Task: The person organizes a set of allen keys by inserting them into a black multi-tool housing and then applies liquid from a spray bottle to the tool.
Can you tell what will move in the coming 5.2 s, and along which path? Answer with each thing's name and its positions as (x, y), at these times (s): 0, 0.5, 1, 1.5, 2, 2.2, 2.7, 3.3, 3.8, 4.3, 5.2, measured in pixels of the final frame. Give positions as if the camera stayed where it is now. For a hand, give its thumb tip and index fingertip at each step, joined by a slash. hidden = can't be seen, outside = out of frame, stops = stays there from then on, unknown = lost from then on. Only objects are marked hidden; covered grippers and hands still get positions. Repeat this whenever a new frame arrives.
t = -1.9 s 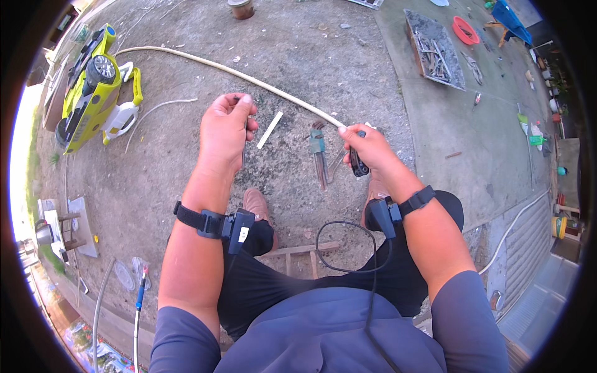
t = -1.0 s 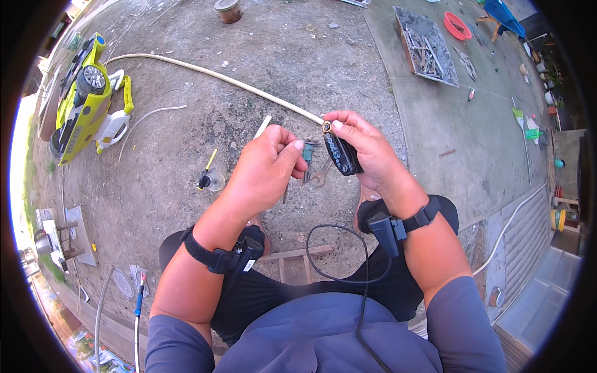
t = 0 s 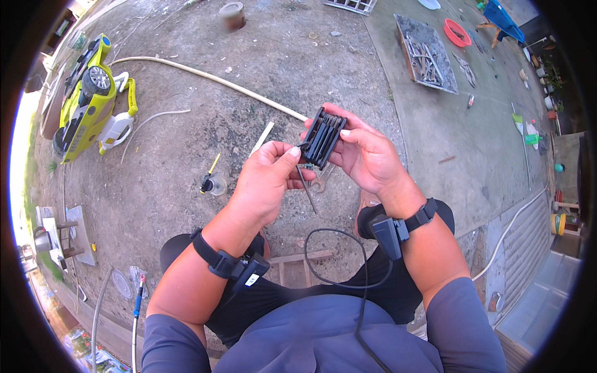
black folding multi-tool: (323, 138) (334, 136) (327, 147) (325, 149) (326, 148) (327, 147) (328, 150) (332, 159) (338, 148) (332, 140) (329, 134)
black L-shaped allen key: (303, 180) (301, 176) (276, 141) (304, 178) (308, 183) (307, 181) (308, 184) (308, 175) (300, 159) (316, 194) (319, 190)
left hand: (296, 148)/(297, 152) (295, 143)/(295, 147) (260, 124)/(260, 124) (301, 146)/(300, 151) (303, 147)/(301, 155) (302, 149)/(300, 156) (309, 157)/(309, 163) (307, 183)/(299, 179) (297, 163)/(295, 164) (321, 175)/(320, 177) (314, 168)/(317, 176)
right hand: (345, 127)/(325, 108) (346, 126)/(332, 111) (328, 136)/(324, 126) (316, 152)/(328, 125) (313, 160)/(331, 127) (313, 160)/(333, 126) (315, 162)/(331, 130) (322, 177)/(326, 146) (341, 132)/(333, 124) (333, 128)/(332, 116) (322, 136)/(335, 110)

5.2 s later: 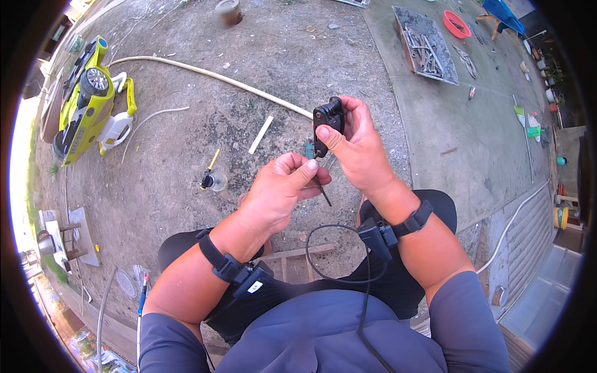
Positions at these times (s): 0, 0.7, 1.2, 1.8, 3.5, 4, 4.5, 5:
black L-shaped allen key: (318, 183) (316, 165) (314, 168) (306, 183) (293, 159) (315, 181) (298, 164) (299, 154)
left hand: (313, 160)/(316, 169) (319, 173)/(313, 176) (313, 176)/(305, 170) (308, 155)/(309, 156) (305, 160)/(302, 151) (307, 165)/(313, 151) (302, 149)/(303, 152) (309, 157)/(298, 138)
right hand: (319, 128)/(333, 102) (321, 128)/(330, 107) (317, 130)/(324, 113) (320, 129)/(331, 113) (325, 121)/(328, 116) (323, 121)/(331, 114) (312, 135)/(321, 121) (320, 127)/(326, 121)

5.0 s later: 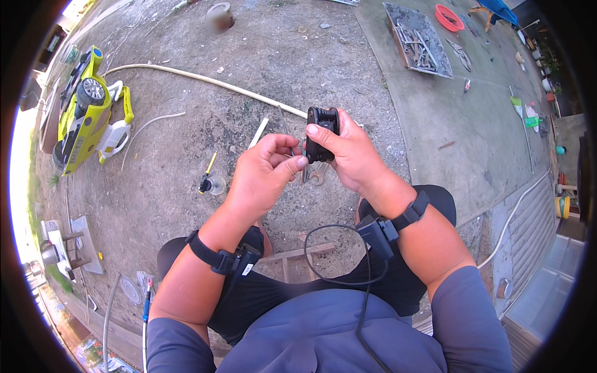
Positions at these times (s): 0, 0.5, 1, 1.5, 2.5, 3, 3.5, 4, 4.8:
black folding multi-tool: (322, 133) (326, 129) (323, 154) (321, 157) (324, 158) (325, 161) (321, 155) (316, 147) (318, 146)
black L-shaped allen key: (292, 154) (298, 186) (293, 147) (293, 147) (300, 155) (300, 162) (295, 157) (298, 181) (269, 137)
left hand: (301, 156)/(290, 139) (300, 155)/(299, 166) (289, 154)/(285, 149) (291, 155)/(286, 151) (293, 166)/(286, 163) (291, 172)/(286, 167) (294, 165)/(290, 163) (288, 150)/(291, 151) (279, 140)/(272, 136)
right hand: (310, 126)/(317, 120) (312, 124)/(321, 115) (313, 144)/(310, 143) (310, 149)/(310, 150) (309, 155)/(313, 153) (309, 165)/(316, 160) (307, 163)/(309, 151) (308, 159)/(311, 124) (306, 160)/(311, 130)

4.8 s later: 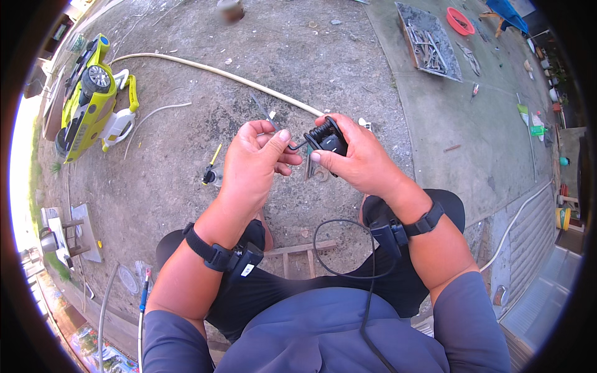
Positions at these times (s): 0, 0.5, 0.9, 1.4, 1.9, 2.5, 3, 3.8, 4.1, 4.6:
black L-shaped allen key: (278, 131) (292, 136) (308, 169) (307, 162) (284, 146) (277, 123) (308, 166) (280, 149) stops
left hand: (287, 134)/(281, 129) (290, 142)/(287, 131) (300, 143)/(302, 141) (301, 153)/(301, 138) (283, 131)/(291, 145) (296, 142)/(277, 122) (300, 143)/(302, 151) (306, 143)/(301, 146) (321, 153)/(308, 140) (315, 160)/(304, 136)
right hand: (315, 156)/(321, 125) (317, 148)/(319, 124) (319, 151)/(325, 119) (319, 148)/(327, 118) (315, 159)/(321, 118) (315, 152)/(321, 123) (317, 150)/(324, 120) (330, 129)/(323, 118) (326, 137)/(317, 121) (325, 138)/(316, 117)

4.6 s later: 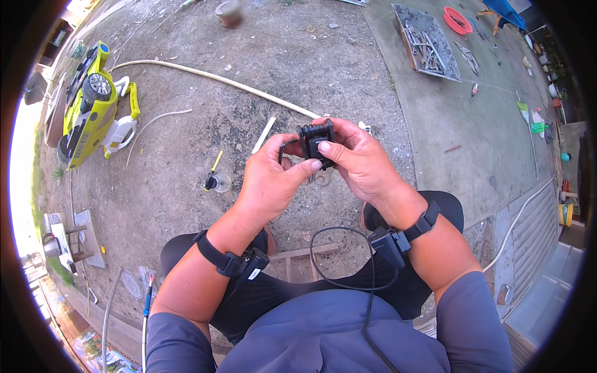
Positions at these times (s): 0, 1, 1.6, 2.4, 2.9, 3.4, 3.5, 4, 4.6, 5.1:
black folding multi-tool: (317, 145) (311, 147) (310, 152) (307, 152) (306, 157) (316, 154) (317, 153) (325, 152) (333, 155) (338, 163)
black L-shaped allen key: (281, 155) (277, 159) (283, 169) (284, 176) (286, 181) (286, 166) (285, 162) (302, 165) (305, 170) (313, 181)
left hand: (314, 166)/(302, 142) (307, 155)/(302, 139) (293, 149)/(306, 148) (286, 145)/(306, 149) (287, 146)/(309, 153) (304, 149)/(310, 145) (308, 152)/(310, 142) (330, 172)/(316, 141) (330, 181)/(319, 153) (336, 190)/(324, 165)
right hand: (323, 143)/(314, 123) (322, 139)/(304, 124) (324, 145)/(304, 115) (333, 130)/(305, 115) (333, 133)/(302, 120) (338, 126)/(306, 125) (340, 126)/(307, 127) (326, 148)/(316, 134) (342, 156)/(324, 134) (353, 172)/(329, 145)

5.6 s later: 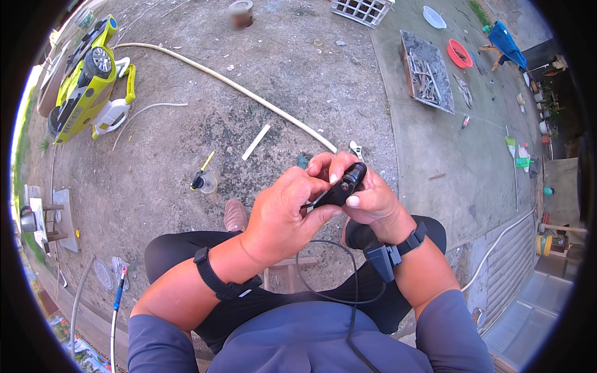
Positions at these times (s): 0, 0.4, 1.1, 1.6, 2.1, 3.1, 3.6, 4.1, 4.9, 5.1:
black folding multi-tool: (342, 186) (346, 183) (341, 183) (378, 171) (406, 167) (401, 150) (378, 156) (351, 163) (343, 163) (344, 164)
black L-shaped allen key: (313, 201) (290, 186) (289, 186) (232, 149) (281, 150) (294, 141) (293, 113) (278, 155) stops
small dark screw: hidden hidden hidden hidden hidden hidden (313, 113) (302, 155) stops
left hand: (336, 211)/(327, 190) (319, 194)/(305, 177) (311, 189)/(306, 181) (255, 147)/(251, 144) (283, 153)/(280, 150) (304, 145)/(302, 143) (311, 118)/(310, 108) (296, 160)/(297, 149) stops
right hand: (354, 202)/(333, 177) (352, 197)/(339, 171) (334, 197)/(333, 177) (361, 183)/(367, 161) (410, 166)/(408, 163) (408, 145)/(404, 148) (377, 155)/(374, 142) (347, 166)/(344, 144) (341, 164)/(335, 148) (341, 166)/(335, 149)

